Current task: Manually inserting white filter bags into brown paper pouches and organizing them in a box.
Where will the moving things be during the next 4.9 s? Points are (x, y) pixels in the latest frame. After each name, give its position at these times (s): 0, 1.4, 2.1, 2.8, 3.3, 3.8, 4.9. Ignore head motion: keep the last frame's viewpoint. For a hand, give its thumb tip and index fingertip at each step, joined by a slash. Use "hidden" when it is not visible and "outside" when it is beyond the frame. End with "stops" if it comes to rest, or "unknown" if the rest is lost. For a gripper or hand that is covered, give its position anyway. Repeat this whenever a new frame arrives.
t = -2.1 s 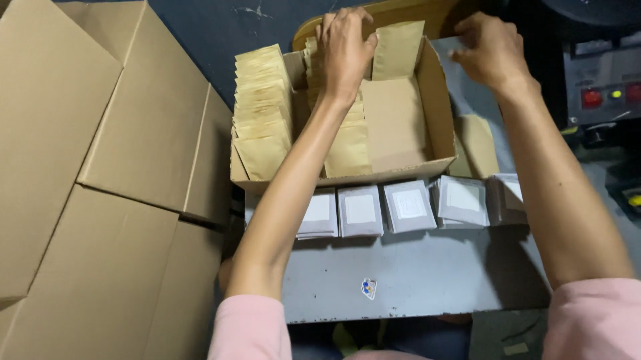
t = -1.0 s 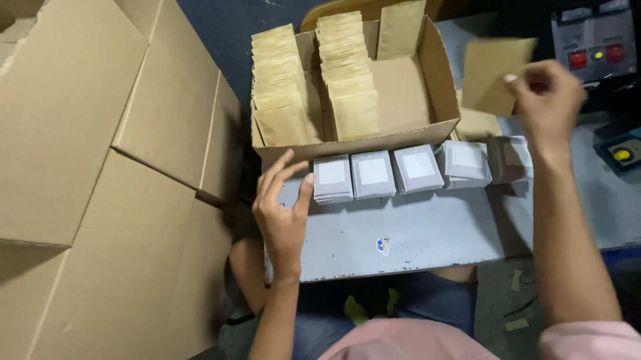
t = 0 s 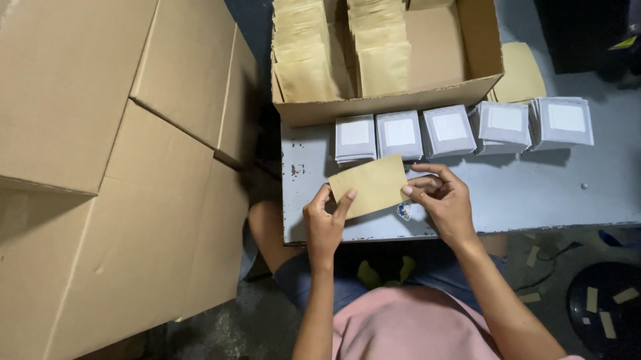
brown paper pouch: (369, 186) (367, 192) (375, 196) (375, 202) (383, 195) (335, 197) (300, 191)
left hand: (354, 190)/(349, 196) (342, 195)/(339, 204) (347, 198)/(344, 201) (338, 199)/(340, 198) (345, 202)/(339, 196) (342, 205)/(300, 178) (293, 190)/(271, 184)
right hand: (402, 191)/(413, 168) (393, 196)/(394, 184) (392, 198)/(395, 194) (406, 197)/(399, 207) (412, 188)/(401, 197) (351, 241)/(346, 208) (339, 199)/(329, 191)

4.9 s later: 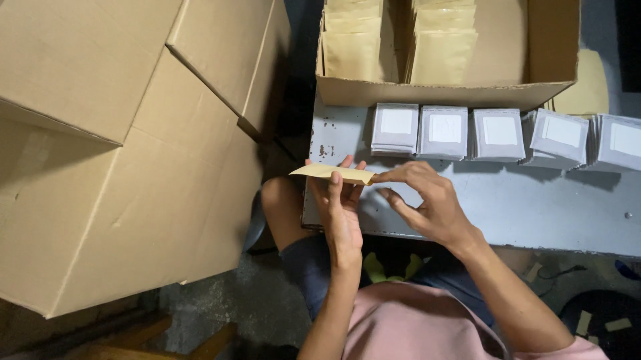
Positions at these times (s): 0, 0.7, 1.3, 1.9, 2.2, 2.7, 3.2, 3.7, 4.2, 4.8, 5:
brown paper pouch: (335, 174) (345, 172) (338, 171) (344, 169) (352, 170) (361, 173) (370, 175) (412, 162) (457, 163) (488, 122) (533, 94)
white filter bag: (396, 124) (396, 124) (397, 131) (423, 170) (405, 180) (402, 182) hidden hidden hidden hidden hidden
left hand: (334, 172)/(305, 161) (342, 164)/(309, 159) (337, 163)/(302, 160) (339, 161)/(311, 158) (347, 164)/(323, 157) (368, 169)/(325, 164) (373, 171)/(333, 164) (373, 178)/(376, 180) (422, 180)/(400, 158) (460, 99)/(462, 105) (512, 63)/(498, 63)
right hand: (383, 190)/(375, 180) (393, 179)/(381, 168) (400, 154)/(392, 142) (424, 177)/(435, 170) (406, 183)/(418, 180) (399, 185)/(405, 178) (394, 189)/(392, 180) (439, 169)/(476, 137) (463, 153)/(456, 144) (476, 170)/(471, 150) (546, 92)/(551, 99)

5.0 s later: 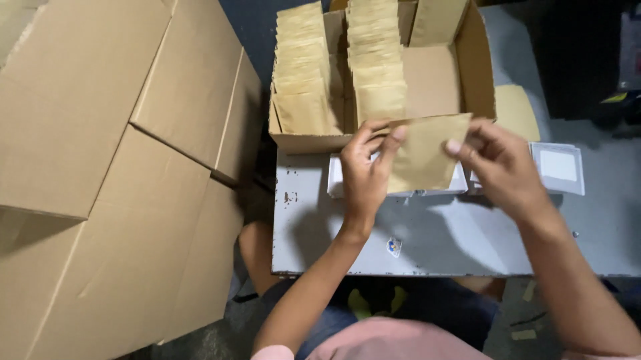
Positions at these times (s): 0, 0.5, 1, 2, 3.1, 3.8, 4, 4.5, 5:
brown paper pouch: (426, 153) (459, 33) (444, 26) (446, 14) (430, 42) stops
brown paper pouch: (515, 112) (515, 112) (515, 112) (515, 112) (513, 107) (415, 176) (382, 196) (350, 216) (345, 219)
left hand: (402, 130)/(397, 128) (441, 14)/(436, 8) outside/(427, 9) outside (410, 108)/(409, 99) (387, 200)/(385, 201) (356, 214)/(358, 219) (323, 235)/(314, 215) (313, 223)/(313, 222)
right hand: (446, 146)/(453, 151) (492, 5)/(498, 3) (477, 3)/outside outside (527, 115)/(557, 80) (417, 203)/(426, 194) (403, 209)/(410, 197) (398, 216)/(395, 192) (375, 228)/(386, 209)

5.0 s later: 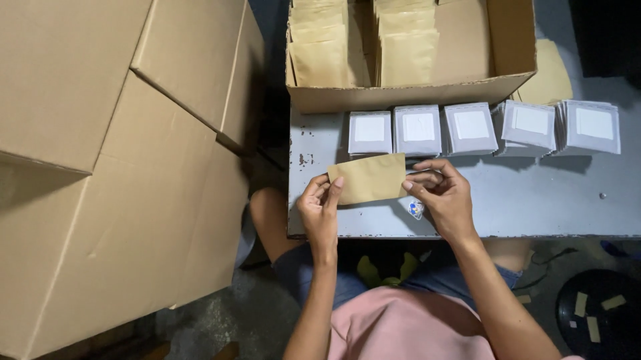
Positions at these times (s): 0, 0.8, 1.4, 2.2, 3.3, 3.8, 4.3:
brown paper pouch: (368, 179) (371, 175) (382, 179) (385, 185) (394, 184) (308, 174) (307, 170)
left hand: (338, 181)/(337, 180) (345, 178)/(343, 179) (350, 183)/(349, 181) (344, 179)/(355, 179) (338, 187)/(314, 161) (324, 176)/(274, 163) (326, 173)/(273, 161)
right hand: (404, 186)/(416, 166) (402, 184)/(404, 176) (407, 184)/(406, 174) (408, 195)/(405, 217) (412, 218)/(399, 193) (375, 184)/(371, 177) (356, 152)/(346, 138)

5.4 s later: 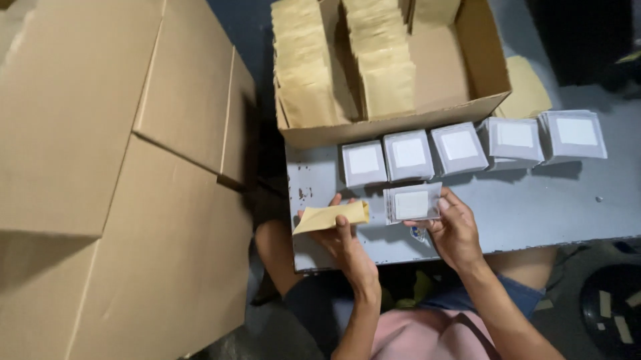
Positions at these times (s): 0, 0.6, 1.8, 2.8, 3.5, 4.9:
brown paper pouch: (333, 217) (352, 222) (360, 227) (400, 227) (476, 202) (455, 1)
white filter bag: (413, 204) (416, 220) (404, 225) hidden hidden hidden
left hand: (337, 218)/(303, 213) (356, 222)/(323, 215) (372, 234)/(328, 222) (401, 237)/(383, 206) (465, 183)/(457, 184) outside
right hand: (440, 202)/(431, 197) (407, 227)/(418, 221) (409, 231)/(404, 222) (436, 234)/(434, 233) (510, 195)/(518, 163) outside

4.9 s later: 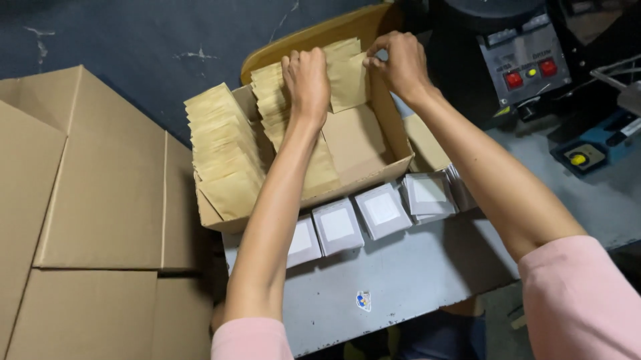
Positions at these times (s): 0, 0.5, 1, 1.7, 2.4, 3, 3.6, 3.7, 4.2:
brown paper pouch: (348, 82) (341, 72) (338, 104) stops
brown paper pouch: (427, 143) (427, 143) (427, 143) (424, 144) (456, 139) (349, 271) (343, 269) (356, 283) (339, 275)
left hand: (321, 64)/(324, 81) (301, 59)/(313, 65) (335, 86)/(329, 73) (337, 199)/(328, 190) (327, 277)/(322, 268) (318, 294)/(328, 304) (306, 296)/(317, 296) (290, 307)/(309, 285) (321, 302)/(316, 295)
right hand: (366, 63)/(370, 57) (363, 60)/(366, 53) (409, 108)/(419, 87) (428, 160)/(451, 125) (462, 178)/(474, 155) (363, 283)/(364, 285) (368, 278)/(368, 266) (373, 283)/(373, 283) (368, 291)/(374, 262)

